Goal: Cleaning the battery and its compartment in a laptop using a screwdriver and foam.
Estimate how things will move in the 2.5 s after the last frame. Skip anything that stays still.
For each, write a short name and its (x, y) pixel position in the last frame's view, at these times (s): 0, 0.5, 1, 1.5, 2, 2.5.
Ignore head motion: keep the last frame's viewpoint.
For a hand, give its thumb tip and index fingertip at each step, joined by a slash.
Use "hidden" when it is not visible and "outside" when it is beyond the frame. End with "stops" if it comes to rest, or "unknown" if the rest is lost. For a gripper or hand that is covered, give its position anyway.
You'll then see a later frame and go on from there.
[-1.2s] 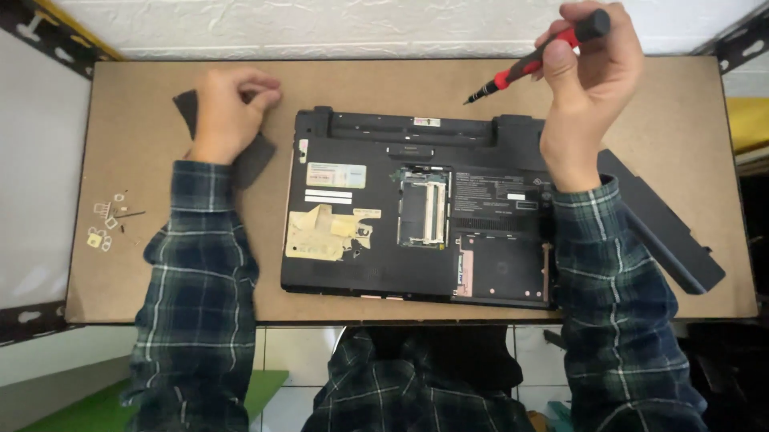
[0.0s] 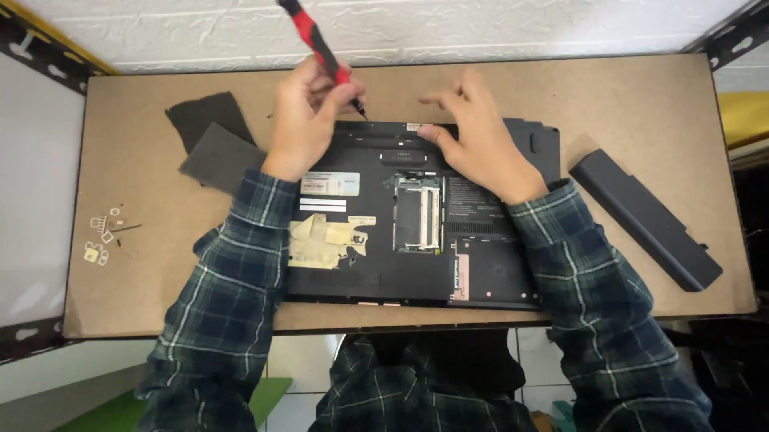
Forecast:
red and black screwdriver: (322, 50) (339, 64) (345, 68) (348, 71) (349, 70) (372, 77)
left hand: (353, 86)/(350, 77) (362, 96)/(359, 81) (366, 98)/(361, 82) (370, 100)/(362, 86) (362, 99)/(366, 86) (383, 105)/(368, 98)
right hand: (422, 129)/(419, 97) (422, 131)/(421, 108) (423, 132)/(420, 111) (425, 131)/(422, 112) (424, 132)/(421, 114) (364, 89)/(369, 40)

